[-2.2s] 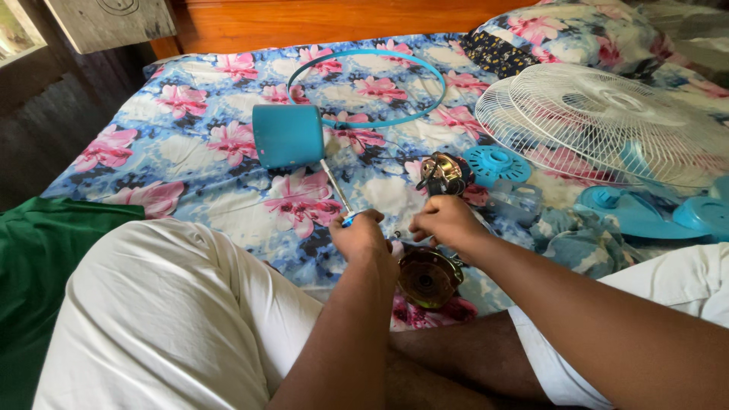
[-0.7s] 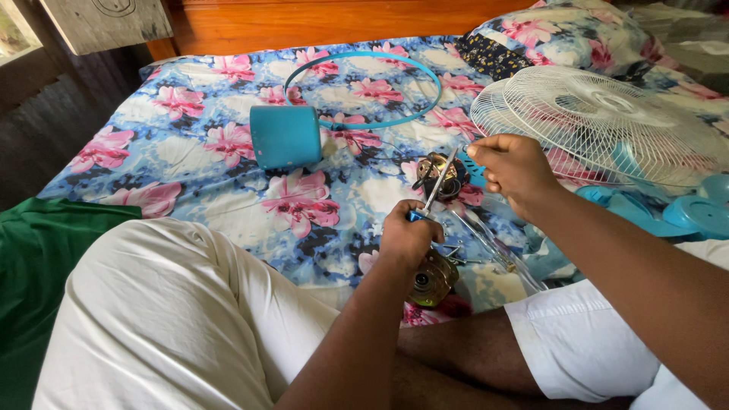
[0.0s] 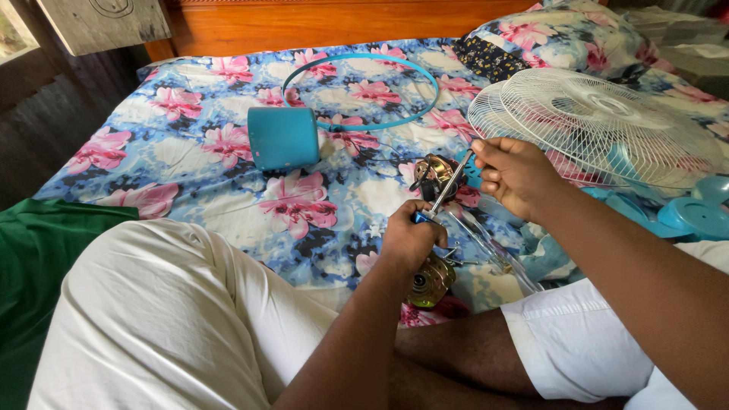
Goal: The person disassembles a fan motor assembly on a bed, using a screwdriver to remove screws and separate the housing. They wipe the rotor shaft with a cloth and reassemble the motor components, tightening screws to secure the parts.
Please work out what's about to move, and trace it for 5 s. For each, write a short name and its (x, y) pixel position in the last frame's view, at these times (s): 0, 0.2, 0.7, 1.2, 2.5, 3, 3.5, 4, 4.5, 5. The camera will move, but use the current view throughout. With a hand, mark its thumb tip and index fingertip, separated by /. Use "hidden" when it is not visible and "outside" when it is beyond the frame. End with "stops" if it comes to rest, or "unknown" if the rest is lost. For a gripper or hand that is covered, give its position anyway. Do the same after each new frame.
blue fan rotor with steel shaft: (431, 213) (431, 213) (435, 212) (431, 212) (439, 209) (442, 207) stops
left hand: (444, 242)/(435, 211) (445, 242)/(436, 213) (448, 239)/(443, 215) (443, 239)/(427, 209) (453, 234)/(447, 211) (454, 228)/(451, 207) stops
right hand: (479, 146)/(478, 152) (479, 150)/(473, 152) (482, 145)/(481, 151) (473, 156)/(470, 161) (491, 138)/(486, 145) (487, 137)/(476, 144) (484, 141)/(480, 148) (488, 136)/(477, 141) (485, 140)/(469, 142) (473, 148)/(455, 150)

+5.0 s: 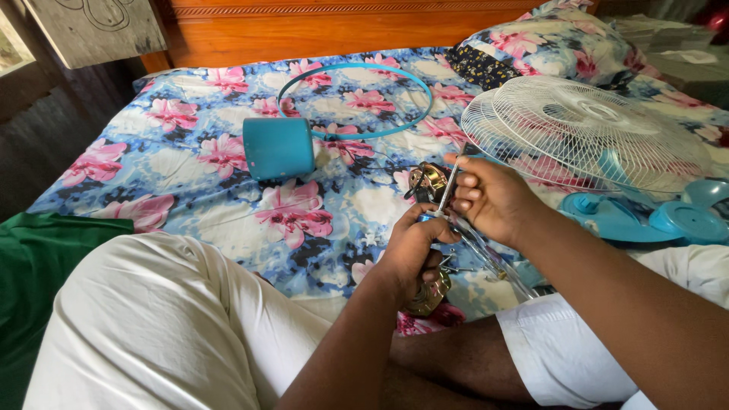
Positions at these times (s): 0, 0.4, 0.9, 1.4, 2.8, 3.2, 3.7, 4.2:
left hand: (449, 235)/(445, 213) (447, 241)/(447, 218) (452, 243)/(451, 217) (449, 239)/(449, 213) (443, 236)/(432, 206) (444, 238)/(424, 207) (444, 242)/(434, 215) (452, 252)/(443, 230)
right hand: (465, 158)/(448, 160) (465, 163)/(451, 168) (459, 167)/(455, 172) (466, 161)/(453, 164) (446, 192)/(441, 194) (441, 203)/(439, 207) (483, 192)/(469, 186) (512, 148)/(477, 168)

